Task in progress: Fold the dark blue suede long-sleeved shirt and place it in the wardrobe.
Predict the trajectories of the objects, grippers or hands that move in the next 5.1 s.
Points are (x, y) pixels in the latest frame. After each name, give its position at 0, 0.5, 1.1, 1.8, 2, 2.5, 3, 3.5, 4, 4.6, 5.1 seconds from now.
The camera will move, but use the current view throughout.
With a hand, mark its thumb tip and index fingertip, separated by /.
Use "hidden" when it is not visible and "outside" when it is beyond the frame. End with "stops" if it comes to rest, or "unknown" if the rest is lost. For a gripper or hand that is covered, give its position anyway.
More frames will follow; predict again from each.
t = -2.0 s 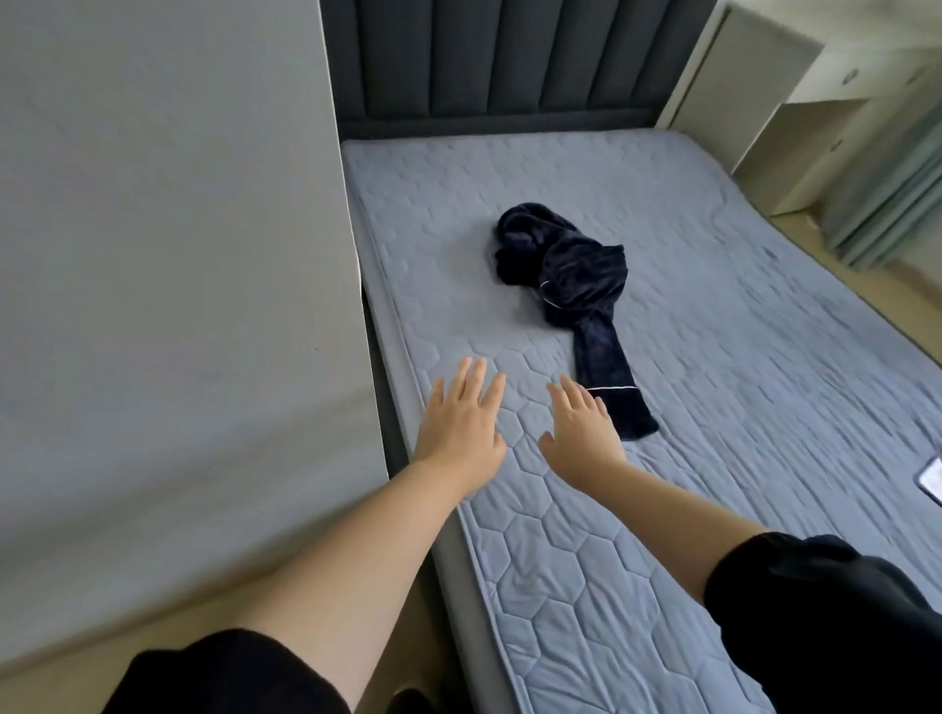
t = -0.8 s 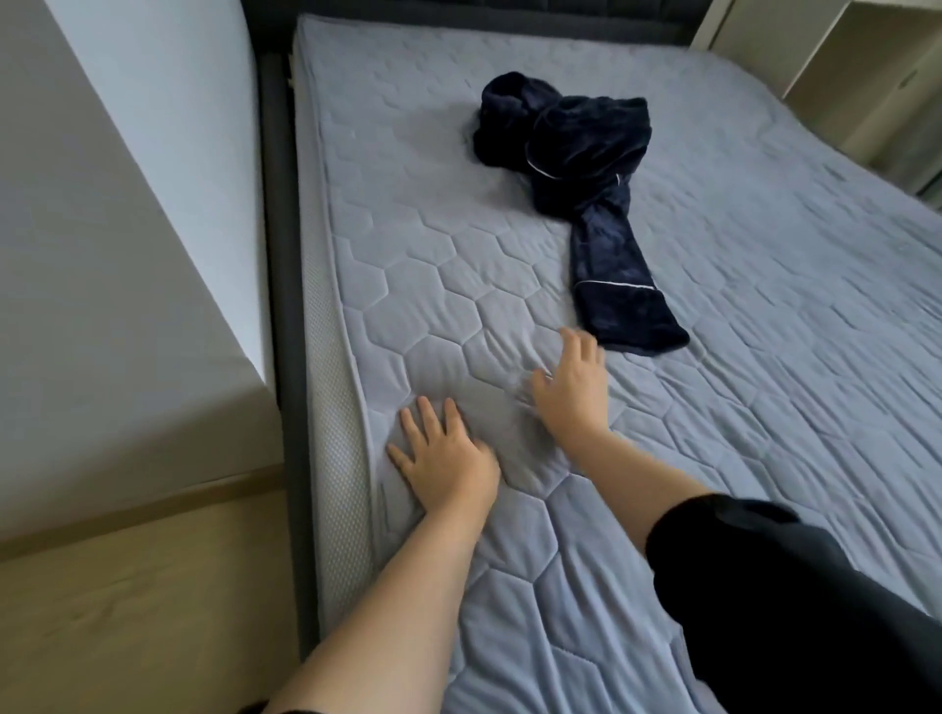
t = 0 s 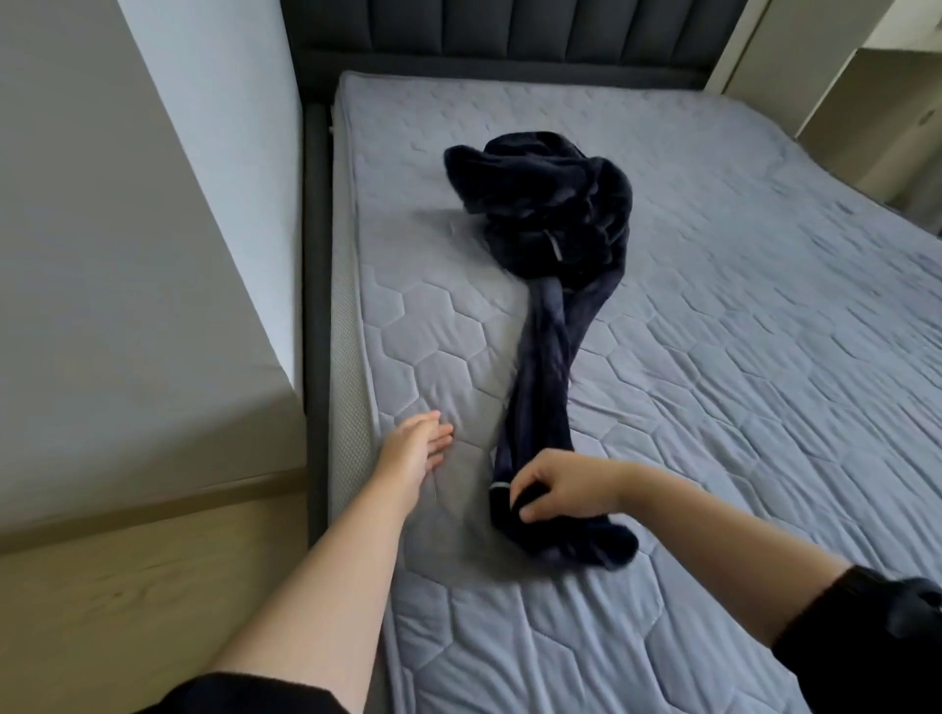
dark blue long-sleeved shirt: (552, 243) (548, 253) (521, 328) (496, 360) (495, 363) (490, 392) (484, 434) (491, 432) (480, 431) (487, 441) (489, 430)
left hand: (442, 420)/(446, 413) (498, 526)/(529, 504) (459, 467)/(468, 460) (458, 468)/(460, 434) (461, 500)/(495, 473) (414, 425)/(410, 409) (470, 419)/(471, 399) (473, 418)/(474, 416) (460, 438)/(470, 437) (471, 428)/(475, 435) (538, 363)/(510, 347)
right hand: (518, 518)/(510, 518) (537, 401)/(552, 378) (557, 402)/(596, 384) (509, 410)/(533, 431) (485, 396)/(538, 356) (584, 400)/(589, 411) (472, 370)/(448, 362) (492, 404)/(500, 381) (502, 382)/(464, 321) (475, 366)/(468, 374) (475, 205)/(479, 231)

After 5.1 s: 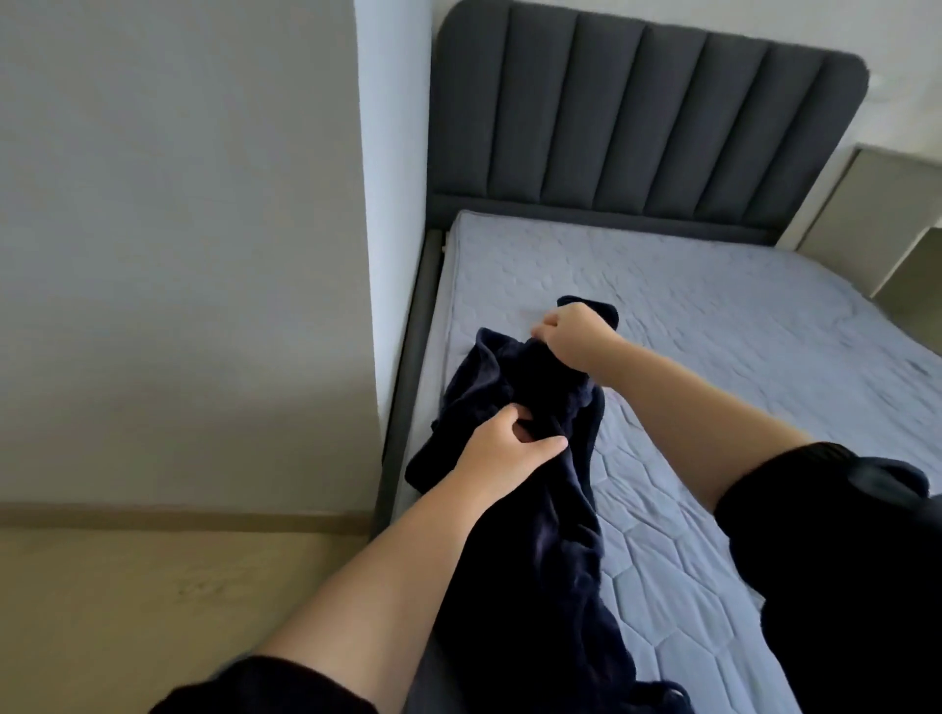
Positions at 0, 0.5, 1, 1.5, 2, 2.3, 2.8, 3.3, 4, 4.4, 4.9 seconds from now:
dark blue long-sleeved shirt: (527, 508) (464, 396) outside hidden outside outside (867, 271) (675, 622) (639, 463) (625, 485) (615, 493)
left hand: (561, 435)/(544, 422) (415, 139)/(402, 145) unknown
right hand: (534, 325)/(535, 341) (486, 41)/outside unknown

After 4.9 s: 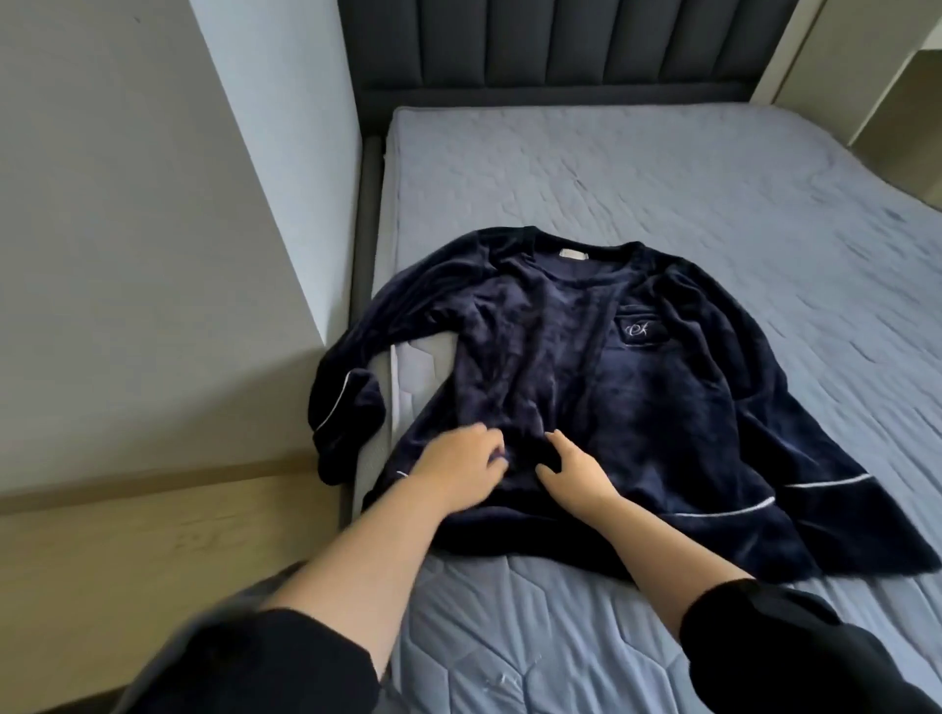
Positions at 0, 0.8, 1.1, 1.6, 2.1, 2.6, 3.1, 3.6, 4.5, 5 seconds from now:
dark blue long-sleeved shirt: (577, 390) (568, 416) (572, 423) (575, 422) (566, 444) (564, 437) (572, 448) (562, 439) (547, 432) (557, 426)
left hand: (505, 458)/(499, 448) (432, 518)/(433, 511) (475, 483)/(473, 499) (429, 484)/(419, 485) (506, 564)/(510, 487) (536, 566)/(540, 514) (510, 488)/(516, 480) (474, 501)/(486, 475) (498, 444)/(502, 395) (522, 396)/(512, 401)
right hand: (537, 464)/(546, 427) (644, 589)/(643, 588) (761, 562)/(781, 539) (805, 570)/(796, 564) (768, 604)/(769, 601) (839, 567)/(829, 576) (677, 412)/(682, 404) (581, 467)/(571, 482) (578, 465)/(589, 486) (622, 363)/(624, 371)

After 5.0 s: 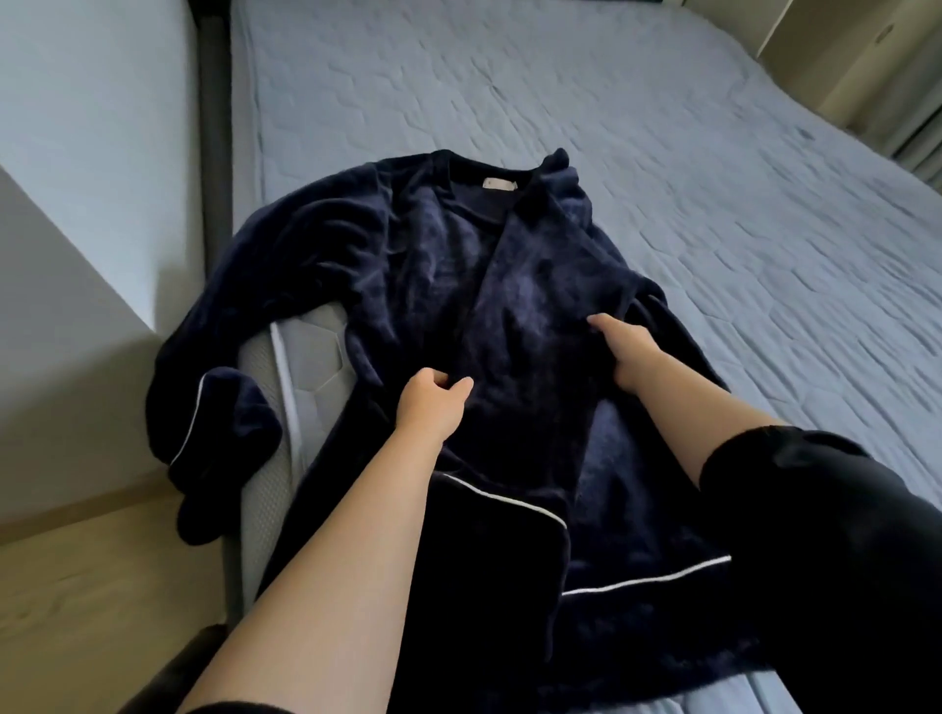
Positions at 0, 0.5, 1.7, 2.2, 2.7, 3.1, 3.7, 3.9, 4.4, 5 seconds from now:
dark blue long-sleeved shirt: (508, 405) (500, 403) (523, 429) (531, 438) (529, 438) (542, 452) (529, 433) (516, 424) (504, 407) (515, 431)
left hand: (464, 374)/(449, 379) (453, 385)/(433, 373) (285, 591)/(270, 577) (322, 640)/(270, 640) (300, 650)/(264, 639) (299, 662)/(321, 688) (296, 569)/(296, 552) (229, 462)/(252, 461) outside (321, 457)/(344, 454)
right hand: (580, 318)/(579, 326) (644, 300)/(677, 289) (478, 470)/(487, 426) (475, 489)/(480, 440) (475, 496)/(477, 446) (479, 493)/(477, 448) (418, 513)/(432, 453) (380, 420)/(409, 372) (364, 442)/(397, 391) (472, 401)/(438, 433)

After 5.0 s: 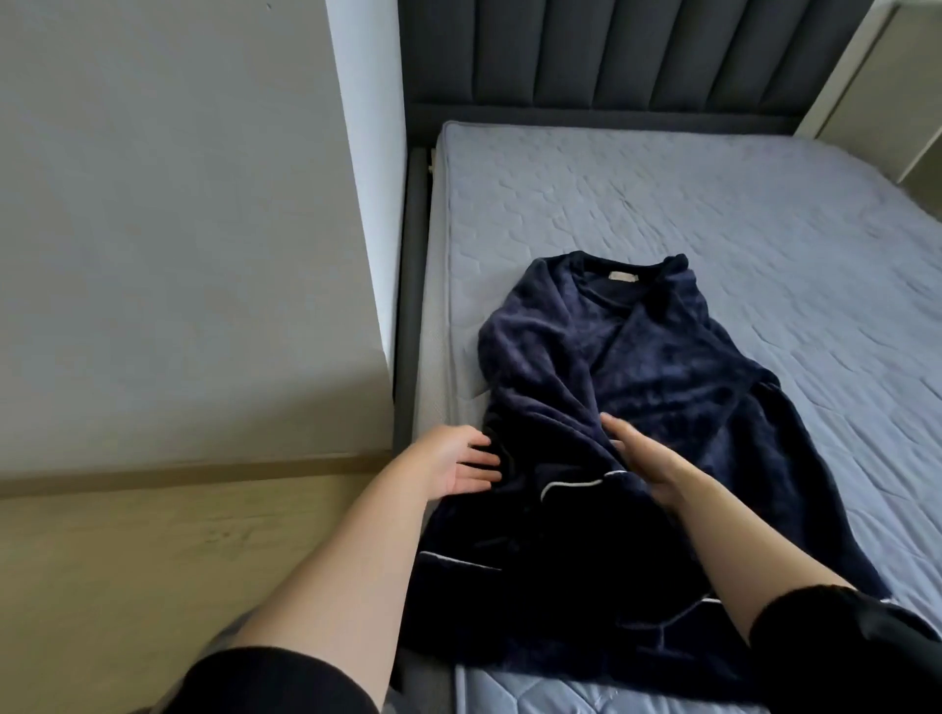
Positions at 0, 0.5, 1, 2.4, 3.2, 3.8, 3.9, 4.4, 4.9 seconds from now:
dark blue long-sleeved shirt: (626, 449) (634, 467) (638, 458) (642, 462) (617, 458) (625, 452) (620, 453) (618, 442) (611, 430)
left hand: (486, 435)/(495, 442) (582, 421)/(591, 444) (608, 489)/(608, 488) (615, 533)/(629, 471) (545, 432)/(547, 428) (533, 360)/(532, 360) (505, 367)/(503, 364) (559, 354)/(550, 314) (593, 363)/(587, 326)
right hand: (593, 422)/(562, 445) (601, 448)/(608, 453) (695, 449)/(694, 470) (702, 552)/(708, 503) (633, 422)/(652, 394) (572, 413)/(602, 385) (573, 409)/(603, 384) (617, 387)/(628, 365) (632, 348)/(643, 327)

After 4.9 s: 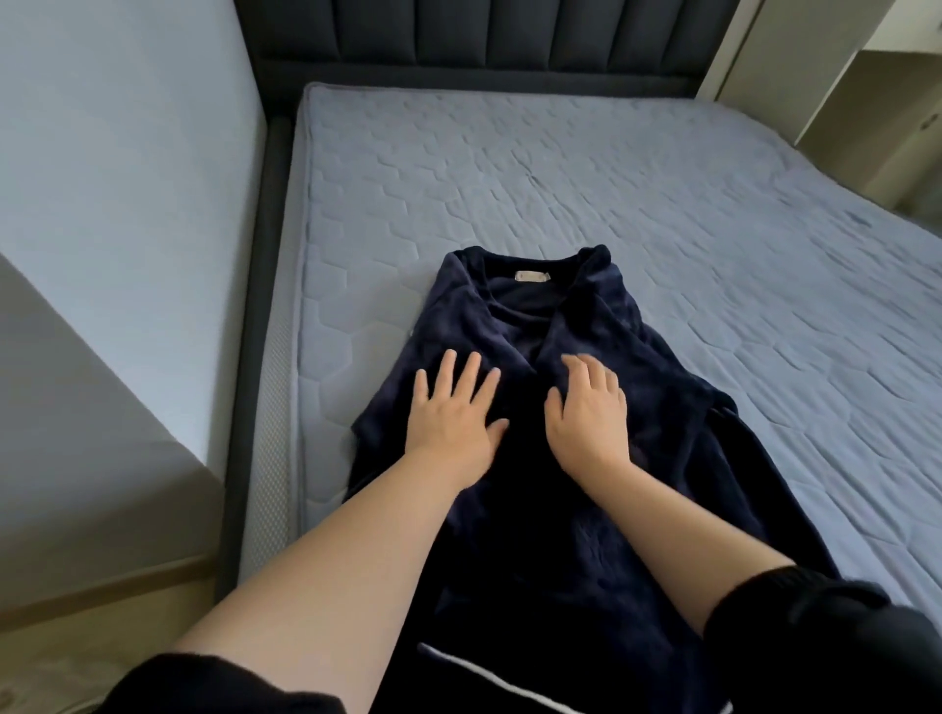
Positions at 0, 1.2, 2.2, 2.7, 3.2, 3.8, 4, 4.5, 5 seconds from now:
dark blue long-sleeved shirt: (537, 508) (579, 548) (592, 584) (582, 587) (561, 558) (564, 569) (575, 579) (578, 583) (547, 552)
left hand: (505, 412)/(492, 358) (543, 377)/(507, 312) (396, 475)/(408, 461) (405, 424)/(415, 440) (393, 372)/(397, 372) (405, 393)/(414, 414) (446, 478)/(448, 464) (443, 439)/(419, 371) (464, 462)/(447, 404)
right hand: (554, 387)/(566, 353) (565, 529)/(591, 545) (750, 449)/(734, 448) (746, 450)/(760, 452) (708, 390)/(699, 400) (734, 374)/(689, 409) (704, 463)/(679, 470) (722, 434)/(753, 393) (630, 447)/(648, 410)

